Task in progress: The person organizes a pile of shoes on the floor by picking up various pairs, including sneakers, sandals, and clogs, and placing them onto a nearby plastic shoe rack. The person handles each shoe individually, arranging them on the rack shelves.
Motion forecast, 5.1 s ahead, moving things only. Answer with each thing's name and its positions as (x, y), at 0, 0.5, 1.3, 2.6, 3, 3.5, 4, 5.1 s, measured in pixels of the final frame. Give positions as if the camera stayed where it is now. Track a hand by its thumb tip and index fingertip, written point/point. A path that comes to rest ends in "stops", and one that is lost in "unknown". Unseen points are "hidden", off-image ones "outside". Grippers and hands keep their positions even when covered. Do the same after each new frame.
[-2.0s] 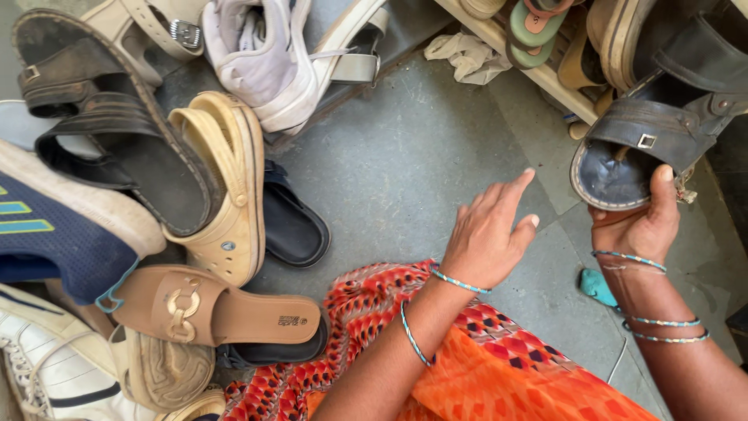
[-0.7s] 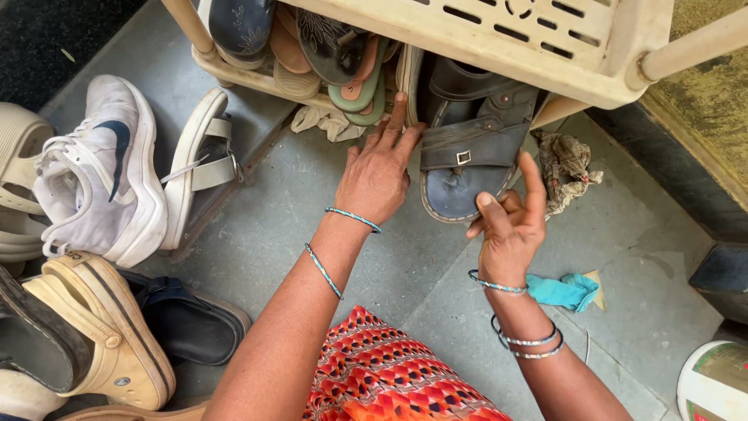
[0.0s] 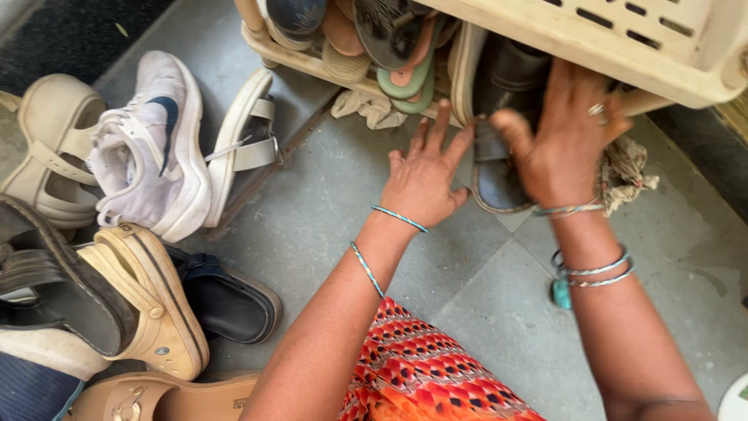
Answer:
black leather buckle sandal: (512, 123) (492, 124) (512, 129) (533, 151) stops
worn black leather buckle sandal: (49, 275) (49, 275) (49, 275) (49, 275) (21, 293) (53, 342) (245, 398) (438, 57)
left hand: (462, 199)/(474, 115) (482, 219)/(460, 118) (478, 231)/(460, 130) (237, 376)/(195, 355) (109, 342)/(96, 347) outside/(108, 419) outside/(141, 403) (250, 368)/(252, 338)
right hand: (495, 110)/(561, 48) (501, 97)/(559, 51) (531, 154)/(535, 139) (464, 205)/(451, 214) (362, 253)/(358, 258) (347, 270)/(343, 273) (374, 336)/(369, 325) (430, 93)/(419, 96)

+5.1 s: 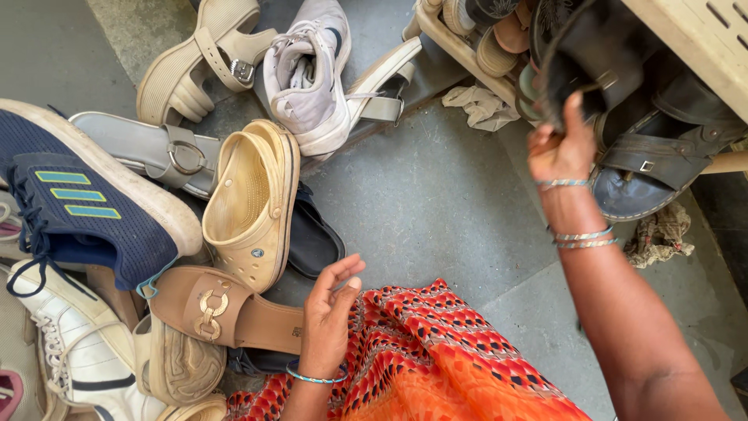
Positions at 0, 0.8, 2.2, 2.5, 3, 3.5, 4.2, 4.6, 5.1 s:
worn black leather buckle sandal: (596, 64) hidden (606, 50) stops
grey ring-buckle sandal with white sole: (382, 84) (382, 84) (428, 262) (455, 180) (532, 70) (498, 32) (527, 23) (541, 31) (518, 23)
left hand: (355, 281)/(356, 259) (336, 308)/(333, 290) (345, 303)/(344, 286) (345, 302)/(345, 284) (355, 302)/(354, 286) (358, 303)/(360, 286) (358, 306)/(359, 289) stops
right hand: (575, 94)/(559, 96) (554, 106)/(530, 112) (480, 261)/(479, 247) (513, 217)/(502, 206) (564, 98)/(550, 91) (563, 29)/(526, 19) (576, 9)/(564, 7) (567, 32)/(558, 35) (500, 65)/(518, 45)

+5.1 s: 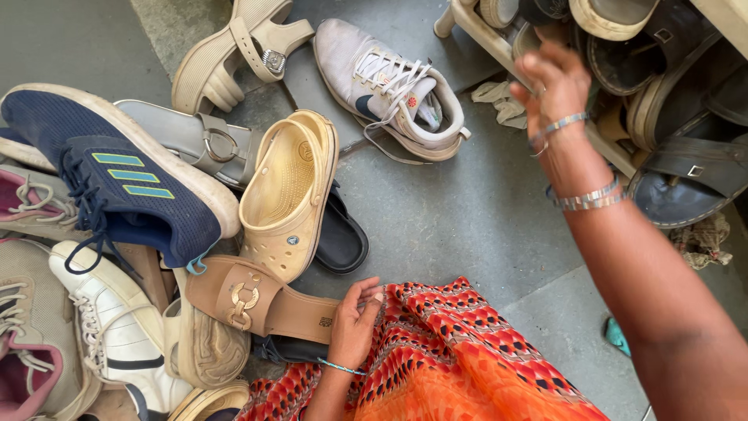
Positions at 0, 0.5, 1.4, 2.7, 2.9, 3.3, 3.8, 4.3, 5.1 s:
tan slide with gold chain ornament: (259, 304) (259, 304) (255, 323) (356, 263) (489, 148) (545, 77) (549, 6) (560, 7) outside
left hand: (378, 297)/(378, 282) (379, 298)/(377, 283) (288, 339)/(267, 343) (333, 307)/(322, 281) (335, 307)/(325, 280) (344, 308)/(340, 286) (350, 308)/(347, 289) (350, 309)/(348, 289) (350, 316)/(345, 296)
right hand: (537, 59)/(556, 41) (513, 44)/(533, 16) (412, 241)/(406, 236) (440, 283)/(437, 274) (507, 227)/(506, 212) (537, 156)/(545, 144) outside (577, 17)/(569, 20) (518, 15)/(520, 19)

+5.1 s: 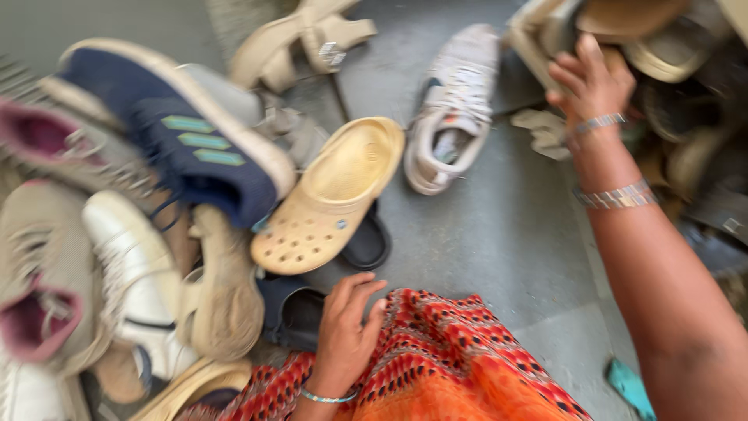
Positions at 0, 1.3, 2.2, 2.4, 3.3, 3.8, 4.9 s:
tan slide with gold chain ornament: (178, 240) (183, 208) (435, 222) (543, 191) (706, 109) (707, 102) (694, 111)
left hand: (381, 304)/(380, 284) (185, 245)/(168, 223) (422, 252)/(404, 215) (422, 266)/(418, 242) (375, 282)/(383, 268) (377, 284)/(384, 272) (379, 290)/(386, 278)
right hand: (585, 45)/(584, 49) (463, 234)/(457, 228) (462, 296)/(457, 254) (524, 264)/(531, 243) (669, 152)/(680, 139) (682, 152)/(698, 129) (651, 144)/(645, 138)

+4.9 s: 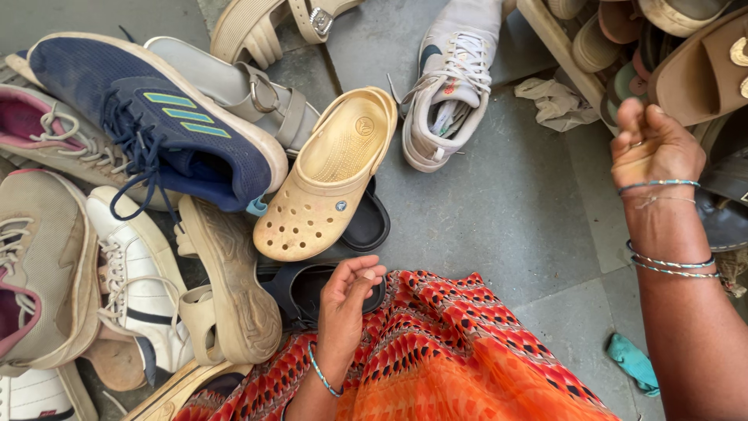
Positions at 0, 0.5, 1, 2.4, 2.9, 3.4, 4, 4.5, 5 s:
tan slide with gold chain ornament: (707, 72) (703, 75) (716, 53) hidden hidden hidden outside stops
pale yellow clog: (327, 175) (327, 175) (327, 175) (334, 179) (390, 195) (437, 205) (478, 179) (492, 194) (514, 213)
left hand: (368, 274)/(376, 261) (372, 275)/(378, 264) (372, 275)/(378, 265) (283, 250)/(276, 243) (408, 284)/(391, 270) (382, 278)/(376, 265) (330, 300)/(312, 267) (337, 339)/(325, 293) (341, 325)/(332, 304)
right hand: (657, 111)/(651, 104) (680, 106)/(669, 106) (709, 82)/(673, 93) (471, 214)/(464, 218) (458, 235)/(444, 230) (476, 247)/(463, 228) (519, 250)/(511, 217) (504, 268)/(494, 243) (541, 277)/(528, 261)

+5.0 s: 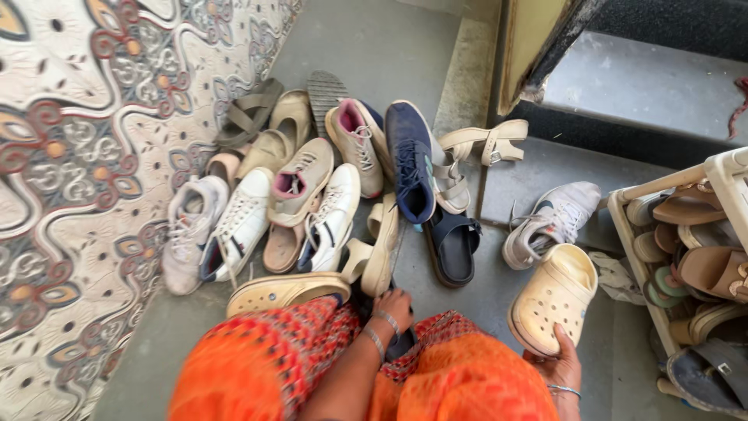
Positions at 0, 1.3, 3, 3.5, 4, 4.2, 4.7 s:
pale yellow clog: (554, 301) outside hidden hidden hidden hidden hidden
pale yellow clog: (286, 292) (286, 292) (286, 292) (286, 292) (286, 292) (270, 303) (251, 314)
left hand: (409, 314)/(409, 301) (637, 395)/(633, 364) (645, 382)/(652, 379) unknown
right hand: (560, 327)/(555, 324) outside (477, 310)/(473, 307) (424, 254)/(421, 250) (355, 214)/(349, 203) (319, 248)/(315, 232) (346, 261)/(351, 243)

